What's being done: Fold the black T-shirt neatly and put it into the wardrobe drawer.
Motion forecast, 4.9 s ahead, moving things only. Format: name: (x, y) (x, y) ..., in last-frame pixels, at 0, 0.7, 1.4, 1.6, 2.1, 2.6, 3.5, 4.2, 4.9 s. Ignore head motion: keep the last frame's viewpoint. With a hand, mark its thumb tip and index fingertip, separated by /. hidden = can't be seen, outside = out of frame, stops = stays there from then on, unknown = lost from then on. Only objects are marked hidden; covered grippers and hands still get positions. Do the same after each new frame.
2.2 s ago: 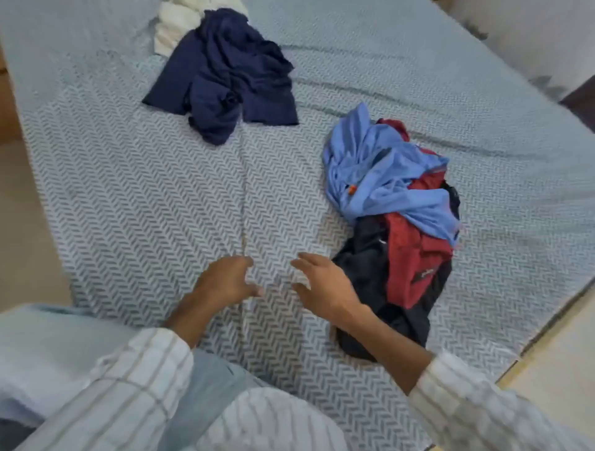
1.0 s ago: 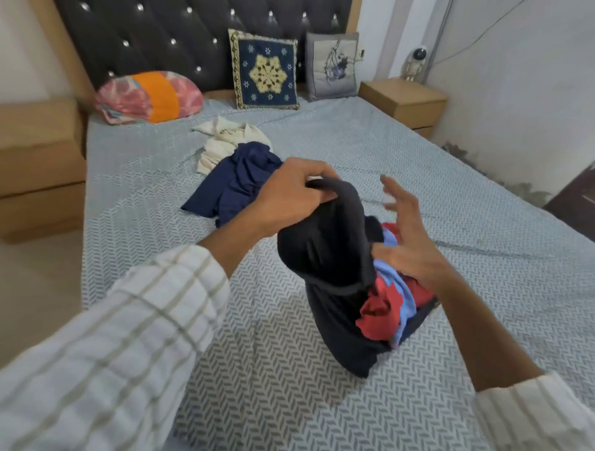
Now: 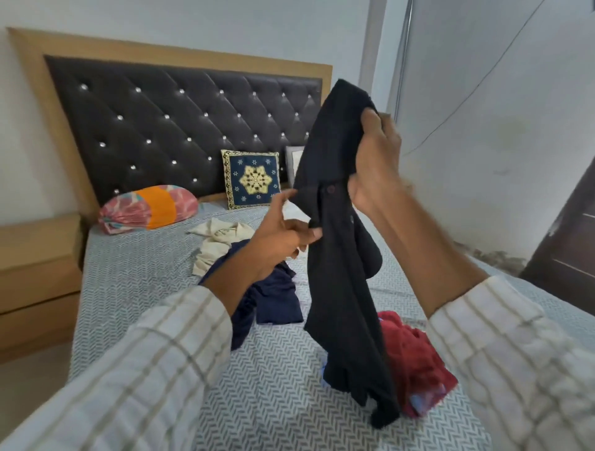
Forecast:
black polo T-shirt: (339, 256) (202, 277) (203, 333) (197, 353) (187, 383) outside (178, 212) (214, 410) (212, 415)
left hand: (318, 239)/(302, 197) (138, 150)/(140, 153) (114, 279)/(110, 272) (98, 312)/(100, 308) (79, 309)/(76, 312) (9, 448)/outside (27, 175)/(59, 155) outside outside
right hand: (363, 116)/(353, 121) (275, 162)/(285, 148) (282, 242)/(292, 246) (289, 277)/(295, 272) (294, 287)/(287, 279) (332, 398)/(340, 389) (303, 161)/(274, 136) (335, 439)/(311, 435) outside

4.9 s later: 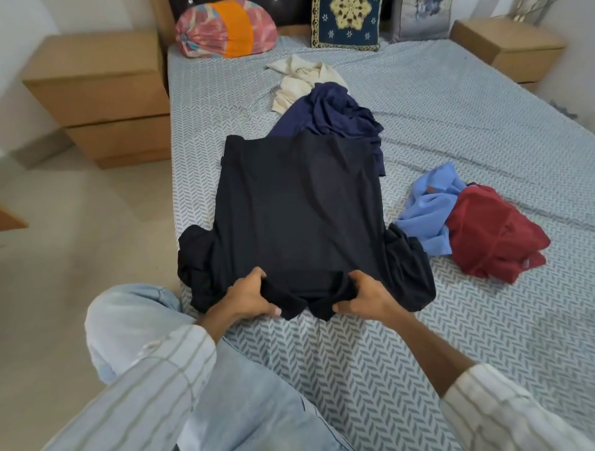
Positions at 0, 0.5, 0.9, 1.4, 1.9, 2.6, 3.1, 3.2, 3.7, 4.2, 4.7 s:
black polo T-shirt: (302, 219) (300, 238) (301, 229) (302, 230) (303, 231) (341, 202) (359, 185) (358, 180) (332, 203) (339, 208) (304, 235)
light blue shirt: (430, 209) (430, 209) (430, 209) (430, 209) (430, 209) (430, 209) (465, 180) (462, 179) (441, 191) stops
red shirt: (496, 232) (496, 232) (496, 232) (496, 232) (496, 232) (496, 232) (508, 227) (505, 227) (489, 230) stops
left hand: (282, 315)/(267, 288) (250, 330)/(269, 329) (314, 322)/(314, 319) (370, 329)/(373, 328) (403, 293)/(397, 293) (436, 250)/(442, 246) (471, 219)/(478, 194) (471, 213)/(476, 192) (438, 243)/(433, 242) (444, 248)/(437, 231) (382, 336)/(388, 330)
right hand: (332, 309)/(342, 281) (365, 360)/(346, 340) (410, 290)/(415, 283) (463, 279)/(467, 278) (465, 294)/(482, 295) (462, 298)/(464, 284) (458, 300)/(457, 287) (458, 300)/(457, 287) (473, 287)/(471, 283) (480, 277)/(476, 289) (484, 283)/(489, 291)

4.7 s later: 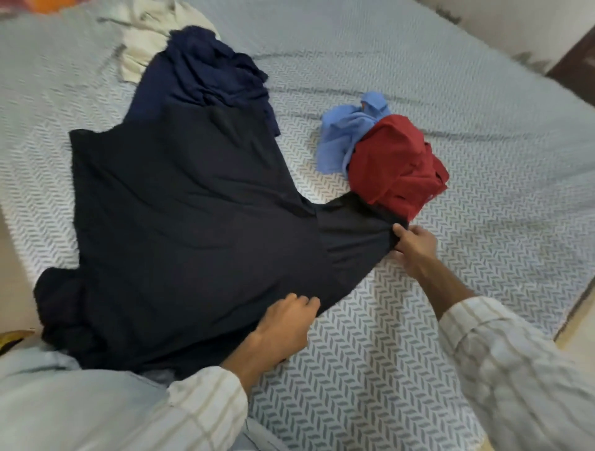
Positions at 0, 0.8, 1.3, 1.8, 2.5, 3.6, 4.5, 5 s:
black polo T-shirt: (195, 237) (217, 228) (223, 232) (242, 230) (241, 221) (243, 220) (241, 257) (243, 258)
left hand: (306, 319)/(311, 310) (223, 394)/(218, 362) (208, 415)/(208, 401) (48, 341)/(36, 336) (6, 324)/(3, 333) (107, 357)/(80, 362) (90, 249)/(76, 260) (76, 241)/(68, 252)
right hand: (394, 228)/(399, 235) (280, 379)/(261, 343) (265, 397)/(265, 364) (103, 381)/(106, 353) (86, 393)/(85, 373) (83, 273)/(86, 267) (64, 172)/(82, 172) (65, 134)/(64, 138)

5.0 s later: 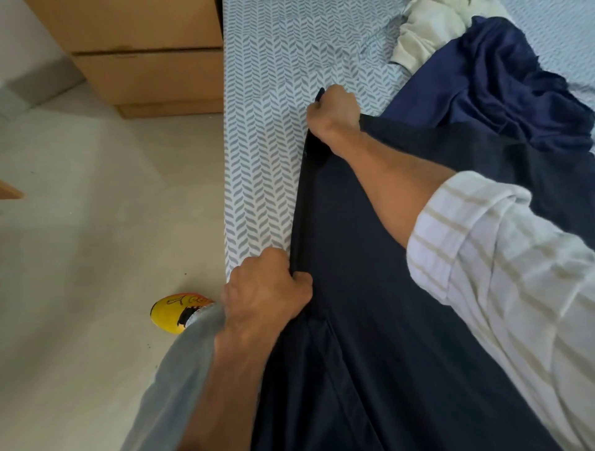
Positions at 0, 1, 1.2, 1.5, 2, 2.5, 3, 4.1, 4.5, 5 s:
black polo T-shirt: (418, 339) (380, 292) (380, 292) (390, 278) (401, 294) (401, 300) (392, 305) (446, 309) (469, 320) (458, 312)
left hand: (302, 269)/(287, 279) (517, 207)/(514, 196) (550, 172)/(538, 153) (535, 149)/(532, 148) outside/(590, 160) outside (509, 264)/(493, 222) outside/(265, 419) outside outside
right hand: (322, 109)/(321, 114) outside outside outside outside outside outside (365, 408)/(384, 411) (480, 427)/(483, 409) outside/(579, 434)

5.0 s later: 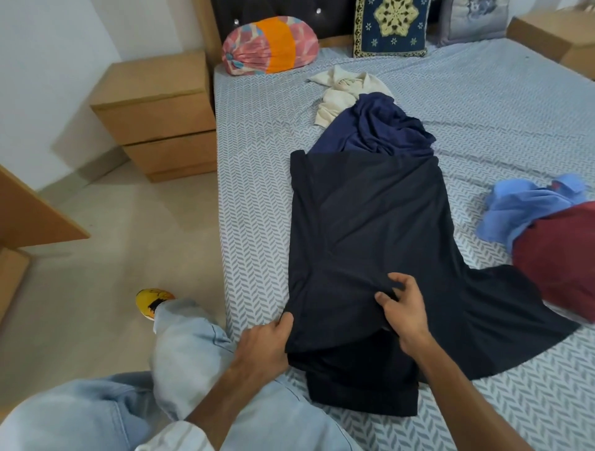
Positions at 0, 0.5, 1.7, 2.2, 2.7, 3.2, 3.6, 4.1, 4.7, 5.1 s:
black polo T-shirt: (377, 265) (374, 267) (384, 283) (382, 281) (383, 283) (384, 276) (378, 268) (376, 264) (359, 271) (366, 272)
left hand: (279, 342)/(285, 322) (296, 357)/(297, 339) (329, 245)/(325, 252) (330, 247)/(327, 254) (328, 248)/(326, 255) (321, 252)/(320, 252) (293, 329)/(270, 334) (293, 364)/(275, 361) (341, 302)/(339, 287) (364, 278)/(362, 281)
right hand: (376, 292)/(388, 276) (379, 295)/(390, 276) (340, 172)/(341, 168) (343, 169)/(353, 157) (315, 152)/(318, 155) (325, 209)/(336, 213) (359, 286)/(370, 286) (375, 282)/(371, 284) (547, 323)/(581, 346) (490, 276)/(499, 278)

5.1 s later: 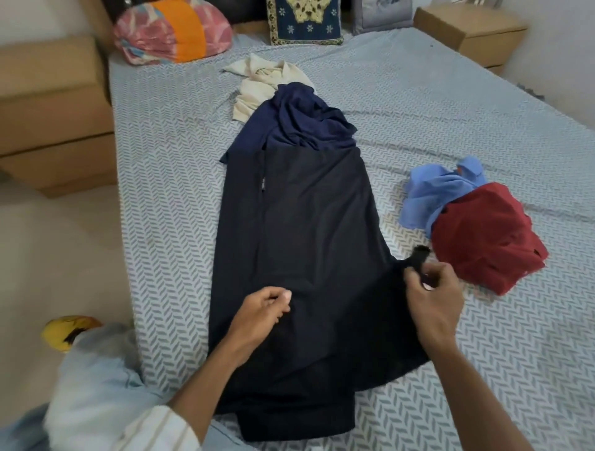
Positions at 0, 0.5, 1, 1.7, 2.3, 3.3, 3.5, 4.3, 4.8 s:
black polo T-shirt: (302, 274) (286, 273) (279, 279) (282, 281) (277, 268) (275, 278) (277, 281) (277, 282) (278, 275)
left hand: (288, 291)/(289, 293) (270, 302)/(272, 299) (241, 328)/(239, 329) (299, 257)/(293, 253) (289, 266)/(277, 267) (266, 294)/(259, 279) (258, 309)/(251, 277) (247, 306)/(235, 289) (237, 223)/(225, 221)
right hand: (410, 270)/(418, 271) (301, 361)/(297, 321) (333, 371)/(316, 350) (323, 179)/(330, 183) (303, 139)/(303, 143) (330, 385)/(328, 334) (356, 364)/(344, 330) (357, 369)/(351, 359) (313, 195)/(322, 193)

